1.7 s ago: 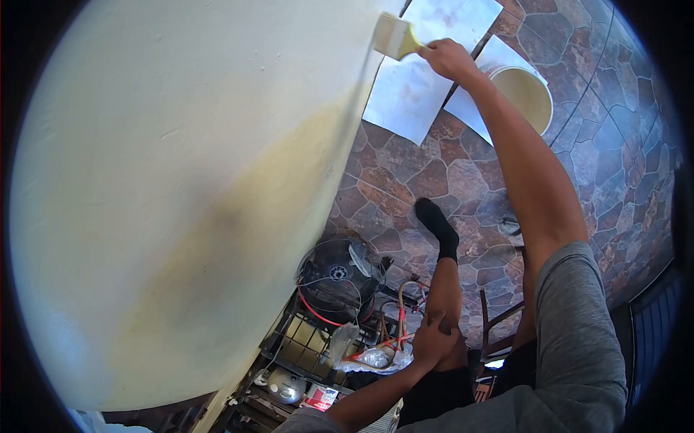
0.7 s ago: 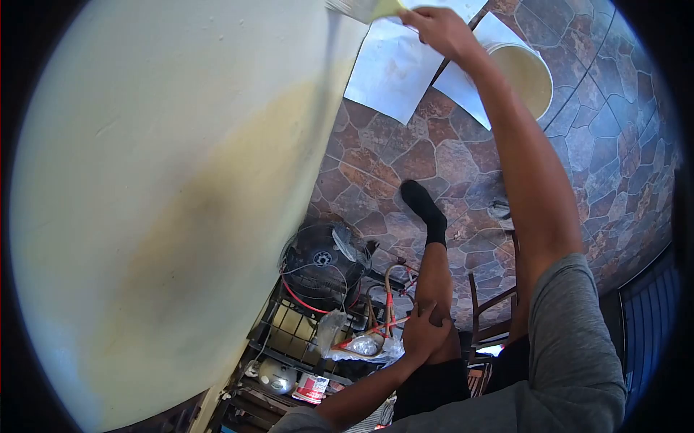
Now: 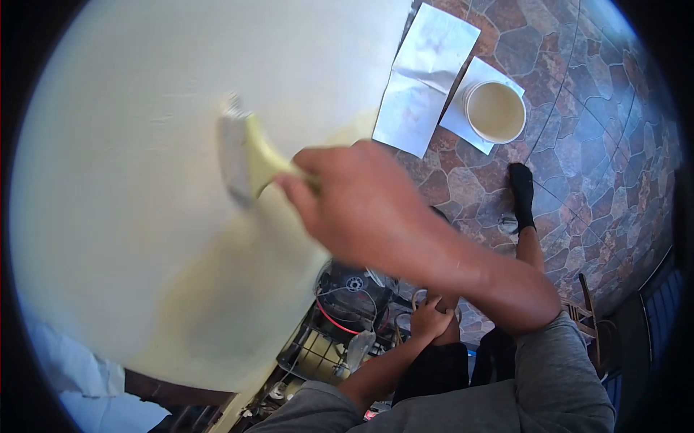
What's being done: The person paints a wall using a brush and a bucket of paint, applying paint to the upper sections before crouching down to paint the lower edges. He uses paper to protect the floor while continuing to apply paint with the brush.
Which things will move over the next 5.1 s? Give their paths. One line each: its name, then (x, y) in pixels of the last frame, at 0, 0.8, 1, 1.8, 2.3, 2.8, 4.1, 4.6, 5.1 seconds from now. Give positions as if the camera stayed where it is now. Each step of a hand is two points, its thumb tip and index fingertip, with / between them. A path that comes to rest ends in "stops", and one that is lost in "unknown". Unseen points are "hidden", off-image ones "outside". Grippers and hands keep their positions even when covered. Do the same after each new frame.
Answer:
wide paintbrush with pale green handle: (256, 157) (361, 123) (353, 123) (328, 146) (295, 153) (155, 333) (64, 284) hidden (90, 344)
left hand: (451, 308)/(440, 295) (440, 318)/(433, 303) (439, 316)/(430, 301) (444, 320)/(435, 308) (446, 320)/(436, 307) (451, 316)/(442, 300) (440, 320)/(434, 310) (444, 322)/(437, 311) (448, 319)/(443, 310)
right hand: (293, 180)/(318, 191) (377, 130)/(385, 130) (370, 132)/(380, 132) (342, 159)/(361, 160) (322, 166)/(335, 165) (221, 337)/(255, 323) (76, 316)/(74, 272) unknown

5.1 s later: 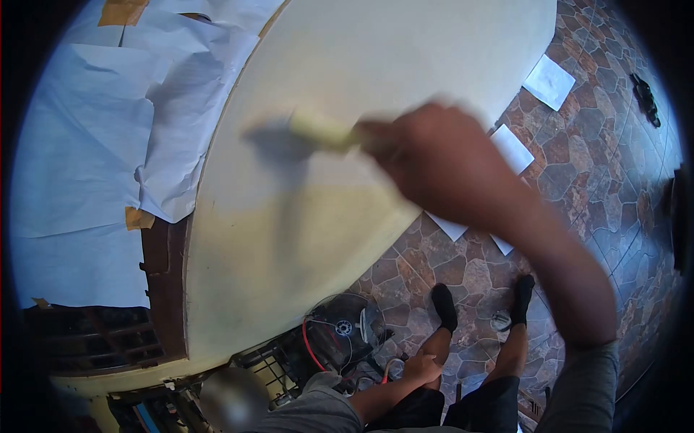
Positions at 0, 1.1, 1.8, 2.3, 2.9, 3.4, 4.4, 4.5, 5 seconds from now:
wide paintbrush with pale green handle: (312, 132) (604, 297) (624, 289) (634, 285) (590, 277) (495, 20) (453, 87) (389, 149) (460, 93)
left hand: (437, 364)/(434, 357) (371, 324)/(374, 291) unknown
right hand: (389, 154)/(379, 137) (602, 320)/(599, 315) unknown

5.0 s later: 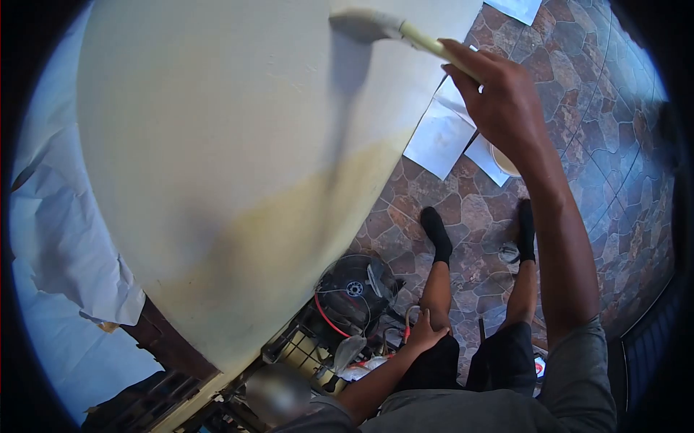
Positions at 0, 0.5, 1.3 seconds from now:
wide paintbrush with pale green handle: (403, 31) (347, 184) (356, 165)
right hand: (446, 78)/(437, 55) (402, 196)/(385, 171) (410, 192)/(393, 166)

